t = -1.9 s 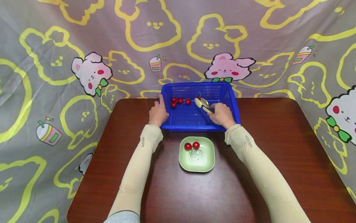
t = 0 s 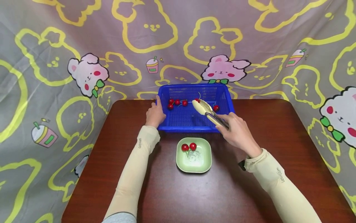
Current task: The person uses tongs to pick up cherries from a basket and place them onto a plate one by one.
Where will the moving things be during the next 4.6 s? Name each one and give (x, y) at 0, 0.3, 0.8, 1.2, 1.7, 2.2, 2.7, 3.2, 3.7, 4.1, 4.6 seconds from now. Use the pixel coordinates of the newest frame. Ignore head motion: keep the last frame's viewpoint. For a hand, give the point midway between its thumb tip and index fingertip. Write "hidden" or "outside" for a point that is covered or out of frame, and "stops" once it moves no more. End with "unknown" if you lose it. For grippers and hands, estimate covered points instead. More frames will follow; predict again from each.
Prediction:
metal tongs with cream tips: (210, 114) (212, 119) (215, 129) (219, 141) (218, 150) (218, 154) (217, 155) (218, 155) (218, 153) (216, 147) (210, 130)
red cherry: (198, 101) (198, 104) (199, 113) (200, 125) (198, 135) (199, 141) (200, 144) (200, 147) stops
right hand: (217, 121) (219, 126) (225, 138) (228, 151) (228, 159) (228, 163) (227, 162) (227, 163) (228, 161) (227, 156) (221, 139)

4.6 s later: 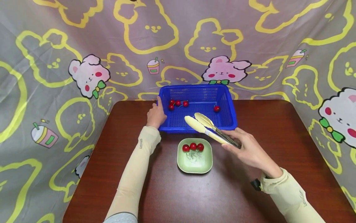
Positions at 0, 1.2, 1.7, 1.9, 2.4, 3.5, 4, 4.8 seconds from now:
metal tongs with cream tips: (211, 130) (196, 111) (195, 111) (195, 111) (195, 111) (196, 108) (199, 108) (208, 115)
red cherry: (186, 104) (186, 104) (186, 104) (186, 104) (187, 103) (186, 99) (189, 99) (193, 104)
right hand: (222, 139) (200, 114) (198, 116) (198, 116) (198, 115) (199, 112) (204, 113) (214, 121)

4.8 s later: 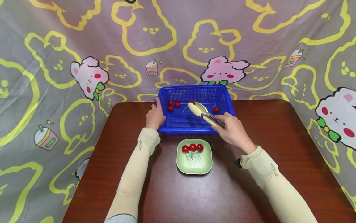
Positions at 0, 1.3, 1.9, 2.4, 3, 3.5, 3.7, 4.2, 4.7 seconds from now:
metal tongs with cream tips: (206, 116) (215, 148) (213, 159) (211, 162) (210, 163) (210, 162) (212, 159) (213, 136) (205, 120)
red cherry: (192, 104) (192, 134) (190, 148) (190, 153) (191, 155) stops
right hand: (213, 122) (227, 156) (223, 165) (220, 168) (220, 169) (221, 168) (222, 166) (223, 144) (216, 127)

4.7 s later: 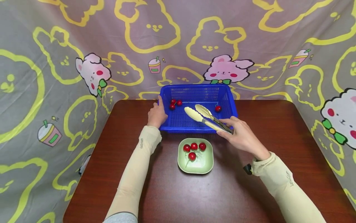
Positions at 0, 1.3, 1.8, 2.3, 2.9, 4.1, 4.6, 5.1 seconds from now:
metal tongs with cream tips: (208, 120) (193, 109) (191, 109) (190, 108) (188, 110) (194, 107) (195, 107) (203, 110)
dark red cherry: (179, 103) (179, 103) (179, 103) (179, 103) (180, 104) (185, 101) (185, 99) (189, 101)
right hand: (219, 127) (198, 113) (195, 114) (193, 114) (192, 116) (199, 112) (202, 113) (210, 117)

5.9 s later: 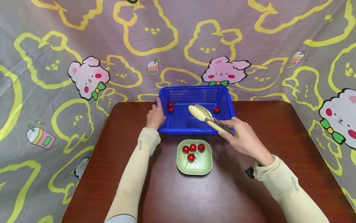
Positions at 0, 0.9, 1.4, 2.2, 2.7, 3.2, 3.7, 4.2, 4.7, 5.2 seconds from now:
metal tongs with cream tips: (210, 120) (214, 144) (211, 154) (207, 164) (207, 164) (220, 161) (220, 164) (219, 164) (221, 141) (226, 118)
dark red cherry: (192, 107) (190, 130) (185, 142) (183, 155) (182, 155) (196, 151) (197, 154) (199, 158) stops
right hand: (219, 128) (226, 153) (223, 161) (218, 171) (217, 172) (231, 168) (231, 171) (231, 171) (234, 149) (235, 126)

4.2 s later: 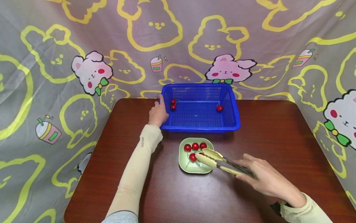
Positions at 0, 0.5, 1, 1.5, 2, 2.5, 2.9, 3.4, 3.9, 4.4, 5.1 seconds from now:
metal tongs with cream tips: (222, 163) (224, 140) (229, 117) (205, 113) (188, 112) (185, 111) (184, 113) (185, 111) (187, 111) (192, 111) (204, 119)
red cherry: (174, 108) (174, 108) (174, 108) (174, 108) (174, 108) (174, 108) (174, 108) (174, 106) (175, 105) (178, 102) (185, 108)
right hand: (233, 171) (237, 148) (239, 125) (215, 118) (194, 115) (190, 115) (190, 116) (191, 115) (194, 115) (200, 115) (214, 127)

